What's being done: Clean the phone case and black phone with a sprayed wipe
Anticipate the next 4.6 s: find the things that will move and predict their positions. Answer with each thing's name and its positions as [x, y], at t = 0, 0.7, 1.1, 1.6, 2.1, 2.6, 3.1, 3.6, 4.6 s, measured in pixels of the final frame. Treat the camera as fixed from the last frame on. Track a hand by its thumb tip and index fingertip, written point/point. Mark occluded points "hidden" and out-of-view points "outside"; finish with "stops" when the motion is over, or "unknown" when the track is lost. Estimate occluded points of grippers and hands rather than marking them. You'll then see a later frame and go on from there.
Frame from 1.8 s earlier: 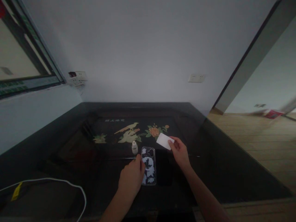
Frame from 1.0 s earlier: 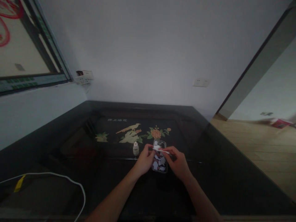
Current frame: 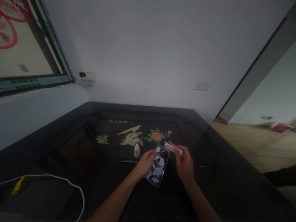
clear patterned phone case: [158, 166] [156, 160] [154, 161] [159, 165] [157, 162] [158, 164] [157, 162] [158, 165] [158, 166]
white folded wipe: [173, 148] [162, 173] [174, 150] [175, 149] [151, 182] [175, 152] [156, 169] [168, 165] [180, 177]
left hand: [158, 151]/[159, 156] [153, 147]/[154, 153] [161, 153]/[156, 154] [155, 147]/[169, 158] [151, 146]/[167, 154] [153, 146]/[168, 155] [152, 145]/[166, 152] [154, 146]/[168, 156] [155, 147]/[165, 154]
right hand: [176, 150]/[174, 146] [159, 171]/[157, 171] [176, 146]/[174, 146] [174, 151]/[171, 144] [162, 185]/[145, 175] [175, 154]/[169, 147] [167, 178]/[152, 165] [168, 166]/[161, 160] [179, 173]/[174, 171]

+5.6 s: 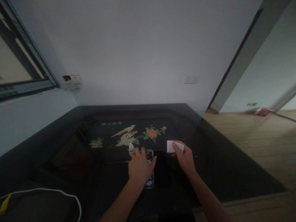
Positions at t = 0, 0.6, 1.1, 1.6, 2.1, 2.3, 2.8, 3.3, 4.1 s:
black phone: [162, 169] [162, 169] [162, 169] [167, 169] [170, 170] [170, 169] [169, 167] [164, 161] [159, 168]
white folded wipe: [174, 147] [174, 147] [175, 146] [177, 145] [177, 146] [177, 146] [178, 146] [177, 146] [164, 151]
left hand: [154, 155]/[144, 151] [151, 155]/[142, 152] [152, 157]/[143, 152] [169, 159]/[156, 154] [168, 159]/[157, 154] [169, 160]/[157, 154] [171, 159]/[158, 151] [167, 149]/[163, 147] [160, 150]/[170, 153]
right hand: [173, 143]/[172, 142] [173, 144]/[170, 142] [175, 143]/[172, 142] [177, 142]/[173, 141] [177, 142]/[173, 141] [177, 142]/[174, 141] [178, 142]/[174, 141] [177, 142]/[174, 141] [165, 153]/[159, 146]

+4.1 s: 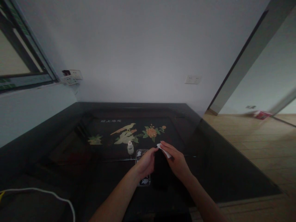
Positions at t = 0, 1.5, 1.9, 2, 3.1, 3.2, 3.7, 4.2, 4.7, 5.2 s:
black phone: [160, 168] [159, 165] [159, 165] [159, 165] [152, 157] [153, 158] [155, 162] [155, 159] [157, 163] [155, 158]
white folded wipe: [164, 151] [162, 157] [158, 185] [159, 192] [173, 144] [173, 144] [158, 149] [155, 188] [171, 143] [154, 175]
left hand: [160, 150]/[170, 153] [157, 146]/[165, 146] [155, 145]/[164, 148] [155, 145]/[164, 148] [150, 141]/[160, 146] [150, 141]/[162, 146] [153, 143]/[163, 146] [149, 141]/[164, 146] [153, 143]/[166, 148] [149, 142]/[162, 144]
right hand: [165, 153]/[159, 146] [163, 161]/[156, 153] [162, 192]/[148, 187] [162, 196]/[148, 193] [173, 141]/[170, 140] [174, 141]/[171, 139] [160, 152]/[153, 144] [158, 197]/[144, 187] [172, 145]/[169, 138] [162, 180]/[147, 171]

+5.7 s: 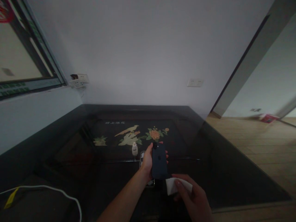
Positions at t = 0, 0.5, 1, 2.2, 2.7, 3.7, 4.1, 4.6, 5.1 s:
black phone: [159, 161] [159, 161] [160, 162] [160, 162] [160, 163] [160, 163] [164, 167] [162, 165] [165, 162]
white folded wipe: [178, 186] [163, 186] [182, 184] [178, 191] [188, 165] [190, 160] stops
left hand: [153, 144]/[162, 144] [152, 145]/[160, 144] [152, 145]/[161, 144] [153, 145]/[162, 145] [154, 145]/[164, 146] [154, 144]/[163, 146] [165, 148]/[163, 149] [165, 149]/[161, 152] [147, 157]/[145, 160]
right hand: [176, 182]/[172, 181] [160, 183]/[159, 184] [177, 181]/[178, 182] [179, 196]/[173, 192] [185, 162]/[186, 160] [165, 164]/[165, 162] [161, 166]/[161, 157] [163, 163]/[160, 159] [164, 157]/[161, 156]

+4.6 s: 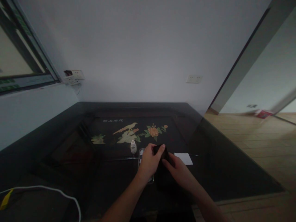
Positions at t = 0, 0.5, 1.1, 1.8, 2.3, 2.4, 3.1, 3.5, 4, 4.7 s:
clear patterned phone case: [145, 166] [146, 167] [149, 165] [156, 161] [157, 160] [157, 159] [159, 163] [160, 166] [161, 163] [160, 157]
left hand: [164, 146]/[159, 149] [146, 154]/[143, 158] [144, 157]/[143, 161] [156, 149]/[154, 150] [153, 149]/[151, 152] [154, 149]/[151, 152] [154, 149]/[154, 152] [155, 149]/[153, 154] [160, 184]/[162, 174] [159, 174]/[159, 164]
right hand: [162, 160]/[159, 156] [162, 154]/[160, 152] [164, 155]/[160, 154] [164, 152]/[162, 154] [164, 153]/[162, 154] [164, 153]/[163, 154] [163, 149]/[160, 150] [162, 150]/[159, 153] [164, 147]/[161, 151] [164, 149]/[161, 154]

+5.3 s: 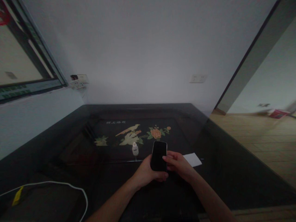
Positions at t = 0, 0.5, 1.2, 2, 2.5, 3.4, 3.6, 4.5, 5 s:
clear patterned phone case: [159, 157] [160, 156] [162, 159] [159, 165] [159, 166] stops
black phone: [159, 157] [160, 156] [162, 159] [159, 165] [159, 166] stops
left hand: [169, 177]/[162, 159] [169, 178]/[162, 157] [161, 158]/[156, 150] [152, 155]/[153, 147] [158, 158]/[153, 150] [157, 157]/[153, 152] [157, 157]/[153, 152] [155, 155]/[154, 155] [150, 154]/[148, 162]
right hand: [163, 157]/[160, 156] [164, 157]/[161, 153] [165, 157]/[162, 154] [162, 159]/[163, 146] [167, 156]/[162, 148] [168, 155]/[161, 150] [168, 156]/[161, 150] [169, 150]/[169, 157] [166, 154]/[169, 163]

